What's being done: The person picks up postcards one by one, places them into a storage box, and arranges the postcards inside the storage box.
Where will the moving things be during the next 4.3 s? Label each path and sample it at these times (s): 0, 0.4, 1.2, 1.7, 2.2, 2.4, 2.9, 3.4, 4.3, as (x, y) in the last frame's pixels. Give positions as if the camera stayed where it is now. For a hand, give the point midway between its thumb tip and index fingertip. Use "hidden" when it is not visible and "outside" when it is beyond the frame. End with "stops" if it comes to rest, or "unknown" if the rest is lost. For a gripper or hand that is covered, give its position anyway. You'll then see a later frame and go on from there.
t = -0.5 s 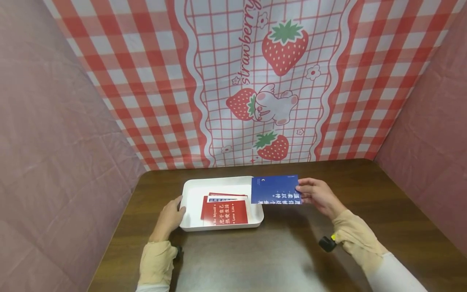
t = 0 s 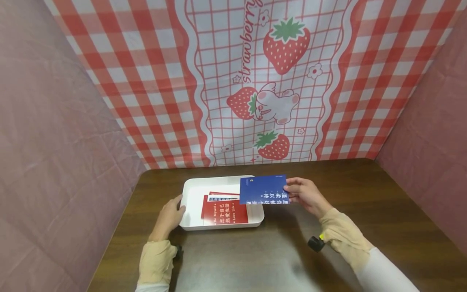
blue postcard with white text: (264, 190) (256, 193) (240, 202) (232, 204) (225, 208) stops
right hand: (287, 185) (279, 188) (261, 196) (256, 197) (255, 202) (255, 202) (258, 202) (267, 196) unknown

